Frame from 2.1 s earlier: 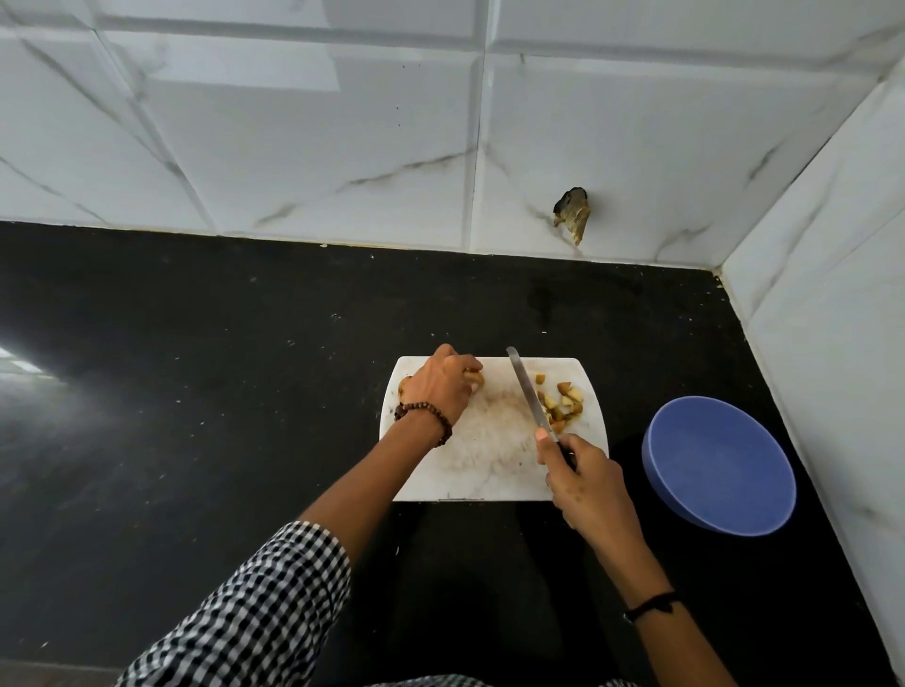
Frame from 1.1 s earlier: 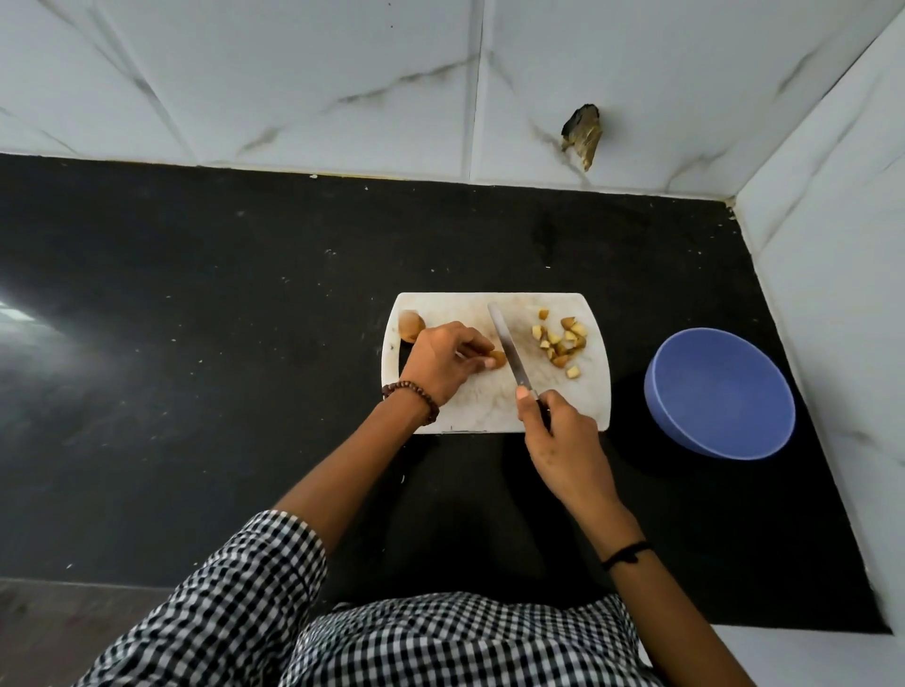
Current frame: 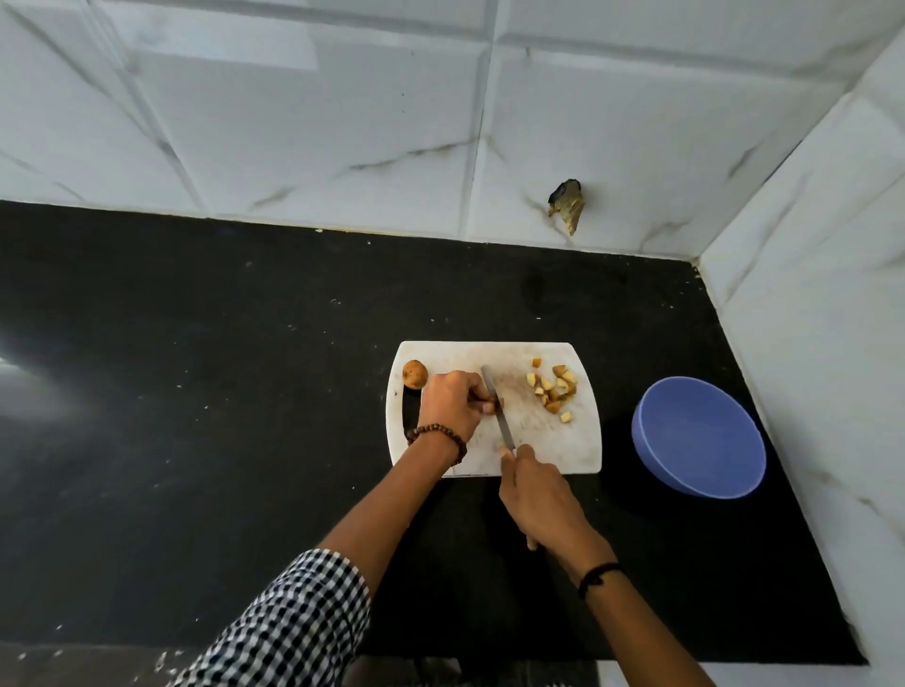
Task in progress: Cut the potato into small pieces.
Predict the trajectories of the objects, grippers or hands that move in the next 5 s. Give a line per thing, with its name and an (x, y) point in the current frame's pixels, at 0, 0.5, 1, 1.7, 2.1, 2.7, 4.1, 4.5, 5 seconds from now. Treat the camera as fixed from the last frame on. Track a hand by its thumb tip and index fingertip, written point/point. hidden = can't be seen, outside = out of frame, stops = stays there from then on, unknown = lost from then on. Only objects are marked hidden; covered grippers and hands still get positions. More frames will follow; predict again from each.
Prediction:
black-handled knife: (503, 425) (521, 469) (528, 444) (527, 378) (531, 381) (532, 369) (551, 378) (511, 368) (462, 378)
cut potato chunk: (493, 404) (492, 403) (493, 406) (487, 414) (484, 421) (486, 421) (500, 412) (484, 408) (465, 398)
left hand: (480, 403)/(489, 398) (487, 405)/(489, 401) (480, 403)/(490, 397) (490, 419)/(480, 413) (477, 427)/(480, 410) (483, 429)/(486, 406) (504, 412)/(494, 403) (480, 404)/(475, 396) (467, 396)/(462, 390)
right hand: (498, 450)/(506, 469) (525, 493)/(530, 526) (525, 456)/(528, 489) (498, 399)/(522, 406) (496, 413)/(518, 412) (502, 410)/(524, 400) (510, 409)/(532, 408) (488, 415)/(510, 394) (470, 403)/(485, 385)

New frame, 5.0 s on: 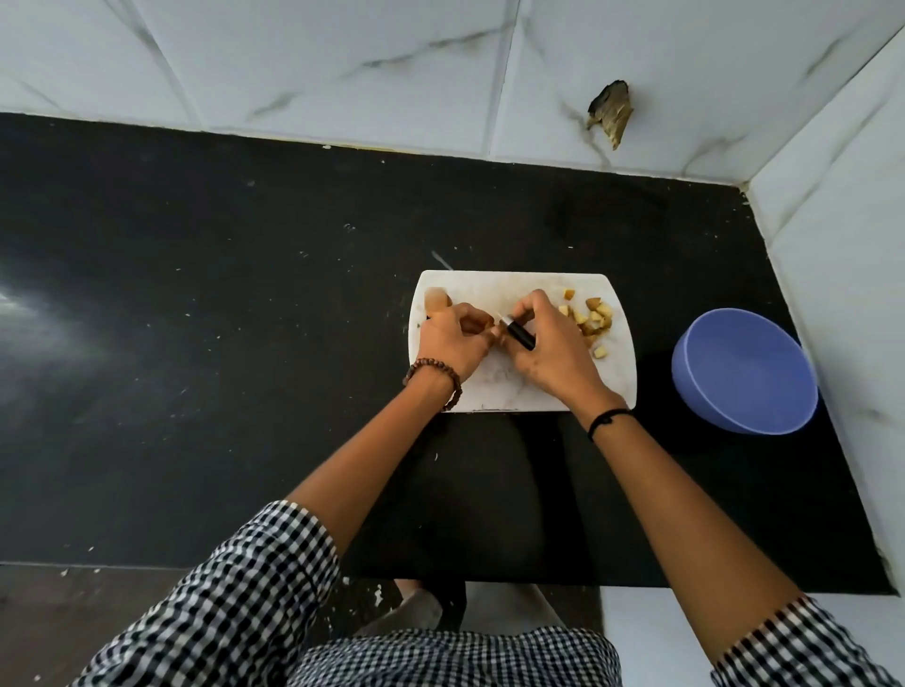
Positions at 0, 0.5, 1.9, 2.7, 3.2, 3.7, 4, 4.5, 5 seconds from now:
black-handled knife: (491, 309) (504, 279) (546, 343) (551, 375) (591, 393) (610, 381) (599, 367) (574, 359) (562, 367)
cut potato chunk: (493, 330) (496, 333) (533, 338) (534, 343) (531, 354) (574, 378) (563, 356) (546, 348) (542, 348)
left hand: (496, 328)/(491, 322) (505, 335)/(495, 329) (529, 341)/(530, 334) (532, 343)/(529, 338) (527, 353)/(526, 339) (575, 389)/(566, 361) (553, 357)/(556, 349) (541, 349)/(547, 339) (531, 342)/(541, 340)
right hand: (499, 336)/(515, 317) (502, 302)/(521, 289) (544, 363)/(546, 371) (549, 400)/(554, 396) (594, 420)/(590, 437) (615, 402)/(595, 420) (604, 392)/(588, 410) (579, 379)/(567, 401) (561, 388)/(560, 405)

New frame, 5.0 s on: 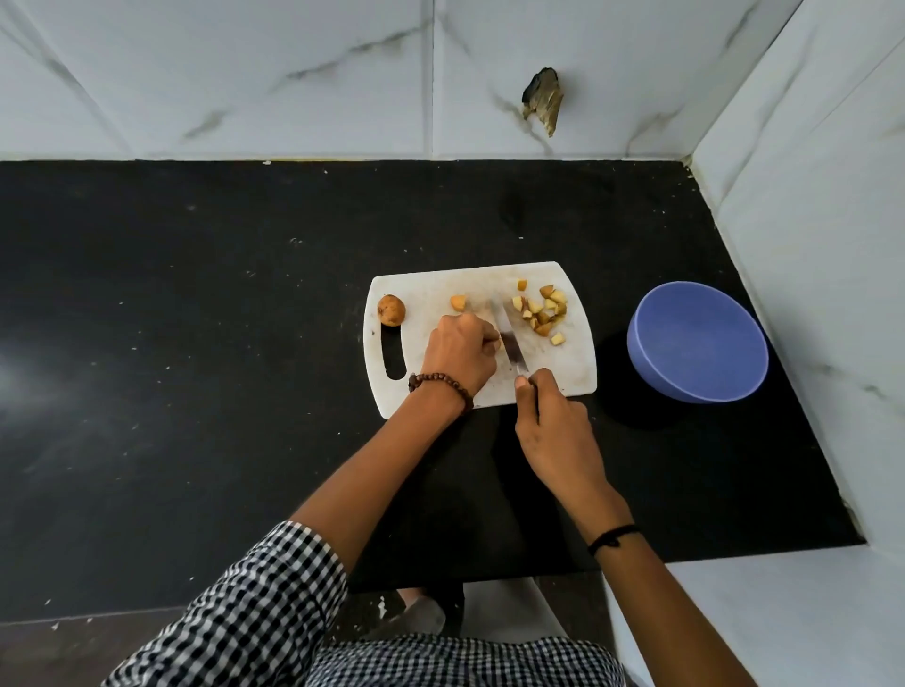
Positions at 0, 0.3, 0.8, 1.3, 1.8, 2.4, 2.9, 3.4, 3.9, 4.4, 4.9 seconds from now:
black-handled knife: (516, 358) (511, 356) (507, 375) (543, 403) (515, 376) (547, 361) (512, 328) (506, 343) (486, 345) (476, 340) (484, 363)
cut potato chunk: (498, 341) (495, 342) (495, 341) (496, 346) (481, 342) (511, 337) (527, 329) stops
small potato wedge: (458, 302) (458, 302) (458, 302) (458, 302) (458, 302) (458, 302) (456, 302) (467, 329) (460, 332) (463, 333) (468, 328)
left hand: (486, 337)/(497, 334) (485, 339)/(494, 334) (488, 339)/(491, 335) (480, 346)/(480, 335) (481, 349)/(474, 328) (508, 335)/(509, 328) (461, 302)/(452, 280) (475, 325)/(473, 319) (464, 332)/(464, 324) stops
right hand: (517, 379)/(519, 396) (511, 377)/(512, 397) (505, 405)/(514, 404) (543, 428)/(547, 444) (517, 398)/(525, 412) (545, 384)/(549, 398) (514, 348)/(519, 351) (507, 364)/(510, 384) (487, 368)/(489, 388) (472, 359)/(477, 374) (484, 389)/(490, 401)

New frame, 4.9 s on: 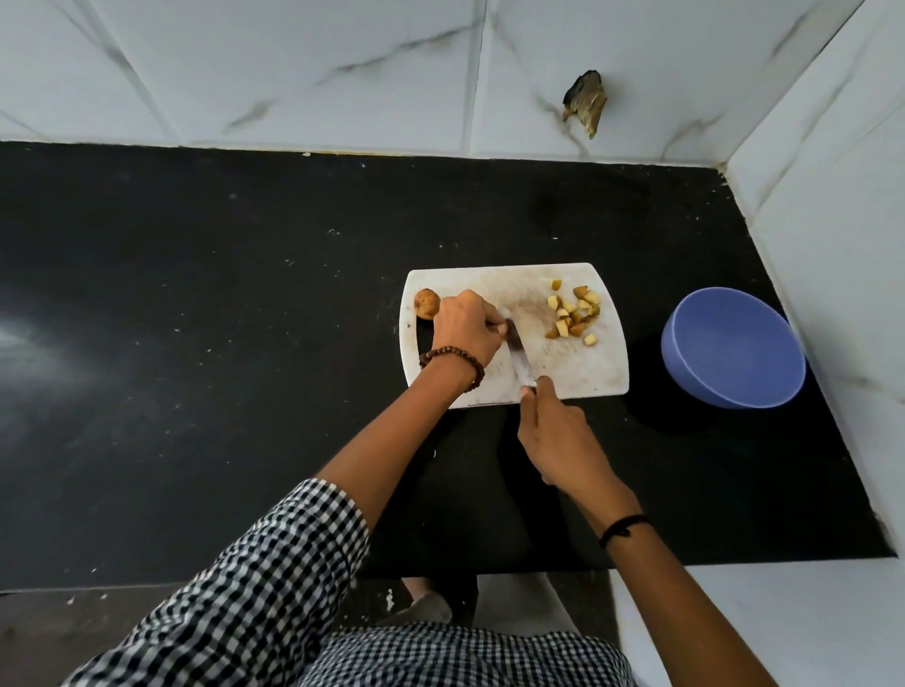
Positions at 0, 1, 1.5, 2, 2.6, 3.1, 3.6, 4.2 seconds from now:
black-handled knife: (520, 363) (537, 357) (522, 348) (516, 349) (542, 409) (554, 330) (534, 288) (614, 277)
small potato wedge: (503, 327) (494, 332) (502, 336) (505, 336) (505, 337) (503, 339) (514, 336) (563, 315)
left hand: (497, 326)/(500, 326) (500, 334)/(502, 323) (492, 334)/(498, 332) (489, 334)/(501, 333) (503, 332)/(502, 323) (504, 340)/(501, 336) (503, 339)/(514, 329) (557, 325)/(559, 305)
right hand: (520, 389)/(525, 401) (539, 380)/(541, 408) (520, 367)/(520, 387) (514, 372)/(518, 387) (543, 433)/(547, 446) (526, 370)/(546, 370) (527, 341)/(533, 316) (587, 333)/(608, 305)

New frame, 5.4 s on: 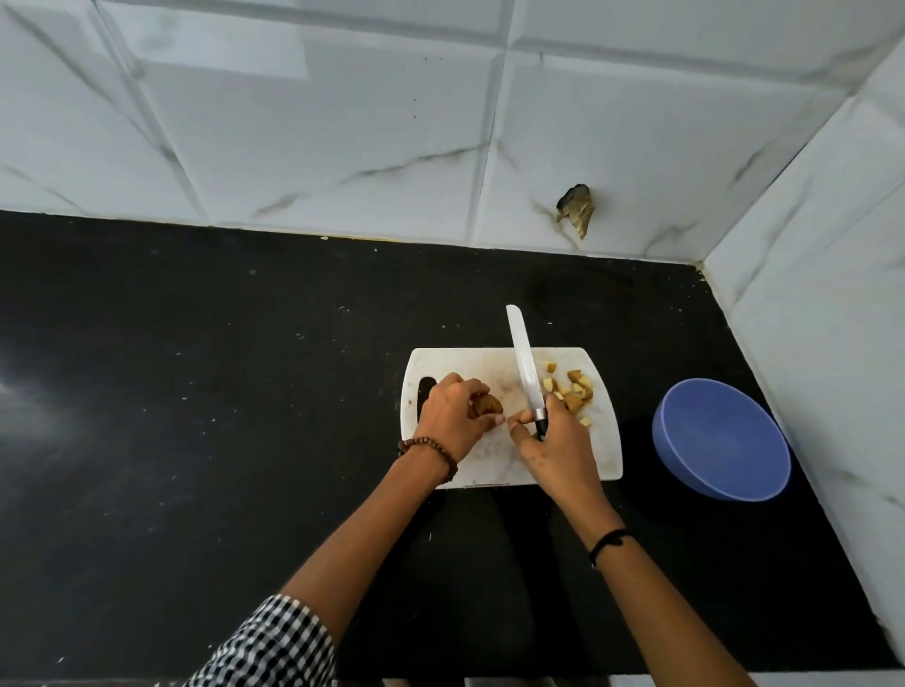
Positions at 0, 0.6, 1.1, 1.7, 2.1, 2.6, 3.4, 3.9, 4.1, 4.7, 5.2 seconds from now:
black-handled knife: (530, 380) (516, 422) (505, 424) (500, 421) (491, 408) (490, 411) (492, 426) (511, 477) (533, 505) (523, 394) (504, 360)
left hand: (500, 415)/(485, 387) (484, 424)/(477, 396) (478, 418)/(478, 403) (472, 411)/(476, 403) (474, 412)/(476, 402) (472, 412)/(478, 406) (474, 416)/(473, 415) (480, 412)/(468, 406) (480, 413)/(473, 406) (481, 428)/(480, 402) (475, 427)/(477, 397)
right hand: (512, 417)/(527, 394) (513, 442)/(514, 439) (505, 450)/(510, 476) (498, 441)/(503, 465) (489, 433)/(501, 449) (493, 439)/(504, 446) (494, 453)/(504, 459) (516, 508)/(528, 518) (538, 530)/(550, 542) (510, 451)/(530, 440) (494, 428)/(511, 399)

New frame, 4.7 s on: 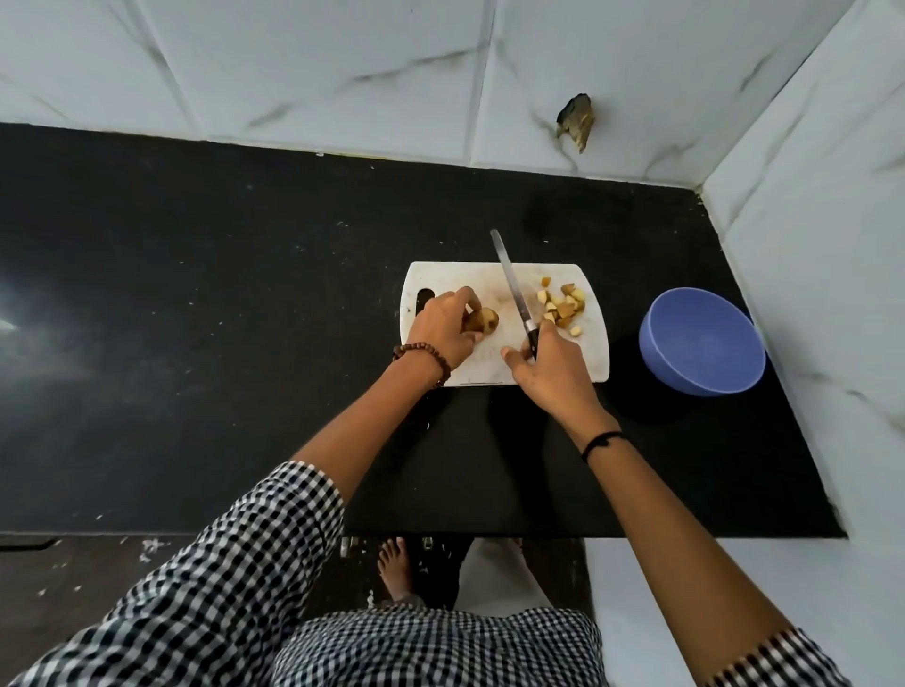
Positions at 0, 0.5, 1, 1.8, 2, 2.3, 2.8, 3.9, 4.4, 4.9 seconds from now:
black-handled knife: (518, 297) (500, 268) (497, 247) (486, 244) (510, 273) (532, 314) (522, 319) (521, 341) (538, 380) (552, 327)
small whole brown potato: (484, 322) (473, 317) (464, 312) (465, 314) (497, 316) (511, 322) (512, 323) (511, 321) (512, 324) (499, 323)
brown potato half: hidden (492, 315) (493, 294) (467, 282) stops
left hand: (476, 333)/(476, 309) (471, 332)/(473, 304) (475, 316)/(464, 298) (466, 323)/(463, 306) (493, 322)/(493, 305) (510, 331)/(509, 313) (506, 323)/(511, 315) (499, 324)/(509, 317) (502, 325)/(504, 311) (496, 332)/(497, 319)
right hand: (503, 349)/(523, 342) (489, 333)/(505, 307) (482, 305)/(510, 284) (484, 281)/(498, 277) (507, 299)/(513, 312) (527, 337)/(528, 357) (520, 339)/(523, 368) (517, 360)/(525, 381) (541, 406)/(548, 426) (538, 360)/(554, 381)

